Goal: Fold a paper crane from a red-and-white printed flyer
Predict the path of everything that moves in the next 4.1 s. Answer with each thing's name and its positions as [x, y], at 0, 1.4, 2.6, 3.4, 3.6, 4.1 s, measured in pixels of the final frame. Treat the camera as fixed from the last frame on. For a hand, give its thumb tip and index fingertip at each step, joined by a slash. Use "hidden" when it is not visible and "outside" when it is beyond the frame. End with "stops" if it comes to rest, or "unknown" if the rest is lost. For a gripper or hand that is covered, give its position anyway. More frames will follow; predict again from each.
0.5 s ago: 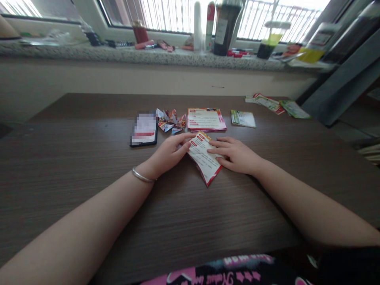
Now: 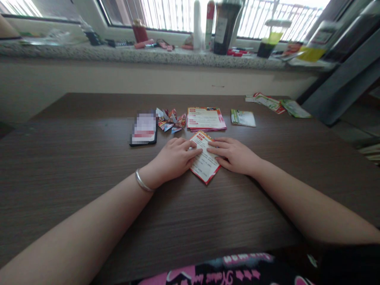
red-and-white folded flyer: [205, 158] [200, 164] [202, 155] [201, 153] [200, 154] [202, 160]
left hand: [196, 158]/[203, 152] [189, 181]/[191, 164] [190, 163]/[185, 153] [183, 162]/[182, 154] [182, 160]/[183, 158] [191, 178]/[199, 175]
right hand: [216, 158]/[206, 151] [216, 179]/[207, 164] [211, 163]/[215, 151] [222, 159]/[218, 153] [223, 159]/[220, 158] [221, 172]/[216, 173]

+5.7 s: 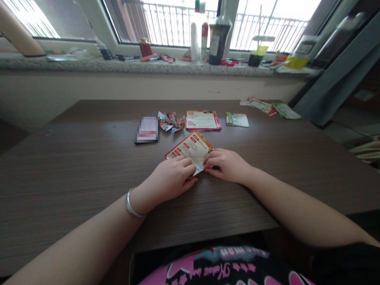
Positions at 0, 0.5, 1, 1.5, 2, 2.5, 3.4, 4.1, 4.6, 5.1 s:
left hand: [195, 180]/[191, 178] [193, 165]/[190, 173] [189, 161]/[187, 164] [188, 162]/[185, 163] [187, 161]/[183, 164] [186, 161]/[183, 163] [185, 160]/[184, 158] [191, 169]/[197, 161] stops
right hand: [207, 171]/[206, 172] [208, 170]/[205, 172] [207, 165]/[204, 166] [207, 164]/[202, 164] [205, 165]/[201, 165] [205, 165]/[200, 165] [204, 166]/[198, 164] [206, 161]/[201, 159] [208, 160]/[204, 159] [209, 160]/[205, 161]

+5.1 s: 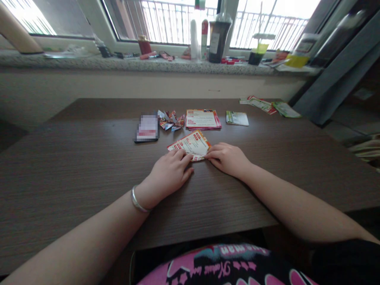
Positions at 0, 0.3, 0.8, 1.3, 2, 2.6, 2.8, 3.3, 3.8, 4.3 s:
left hand: [194, 169]/[194, 158] [193, 169]/[196, 156] [196, 174]/[201, 158] stops
right hand: [209, 159]/[205, 159] [208, 159]/[205, 159] [209, 160]/[204, 160] [208, 162]/[202, 162] [208, 161]/[202, 161] [217, 156]/[214, 161] [220, 155]/[217, 160] [229, 155]/[227, 160] [212, 163]/[202, 160] [211, 163]/[203, 161]

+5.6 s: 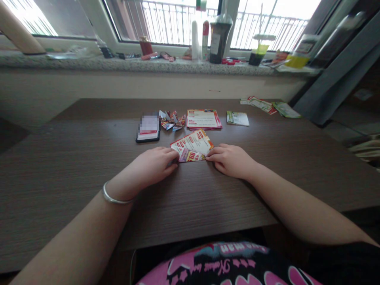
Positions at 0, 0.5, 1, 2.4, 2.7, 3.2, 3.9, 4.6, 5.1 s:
red-and-white folded flyer: [194, 147] [199, 153] [197, 164] [201, 154] [207, 153] [213, 151] [214, 150] [212, 152] [218, 149]
left hand: [178, 164]/[181, 161] [183, 166]/[188, 159] [190, 172]/[189, 159] [191, 171]/[193, 164] [192, 171]/[196, 163] [194, 179]/[200, 154] [197, 181]/[203, 160] [198, 182]/[208, 163] [196, 184]/[206, 164]
right hand: [214, 162]/[207, 161] [217, 150]/[208, 149] [213, 153]/[204, 152] [208, 167]/[207, 167] [211, 161]/[213, 164] [216, 150]/[217, 153] [219, 149]/[222, 151] [213, 153]/[215, 152] [208, 158]/[211, 159]

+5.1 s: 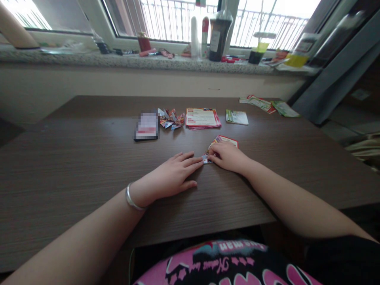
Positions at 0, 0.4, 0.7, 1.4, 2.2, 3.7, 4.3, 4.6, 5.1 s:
red-and-white folded flyer: [217, 148] [217, 147] [217, 147] [216, 147] [215, 148] [201, 142] stops
left hand: [196, 183]/[205, 163] [197, 183]/[205, 163] [199, 181]/[204, 163] [201, 178]/[204, 163] [193, 172]/[195, 169] [194, 177]/[197, 161] stops
right hand: [208, 157]/[211, 158] [207, 157]/[210, 157] [206, 157]/[210, 157] [206, 156]/[209, 156] [207, 157]/[210, 157] [204, 162]/[196, 160] [206, 164]/[196, 161] [207, 162]/[197, 159] [217, 149]/[210, 150]

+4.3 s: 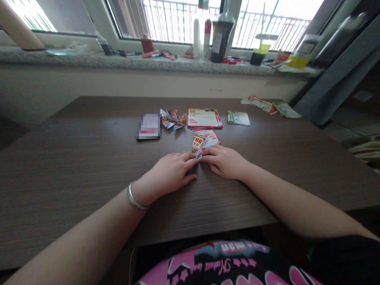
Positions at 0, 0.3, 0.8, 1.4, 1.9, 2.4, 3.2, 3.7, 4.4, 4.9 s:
red-and-white folded flyer: [204, 142] [204, 142] [203, 143] [204, 144] [204, 144] [209, 146] [213, 143] [213, 144] [212, 147] [208, 149]
left hand: [195, 176]/[201, 160] [195, 175]/[200, 161] [196, 175]/[200, 163] [194, 175]/[195, 168] [192, 177]/[193, 170] [194, 174]/[198, 165] [189, 169]/[193, 164] [189, 168]/[192, 166] [190, 169]/[195, 164] [195, 168]/[196, 162]
right hand: [209, 164]/[198, 162] [209, 162]/[199, 160] [219, 149]/[212, 150] [226, 144]/[219, 146] [226, 144]/[222, 145] [219, 147]/[215, 146] [208, 162]/[196, 161] [211, 163]/[198, 160] [225, 152]/[223, 158] [230, 149]/[227, 153]

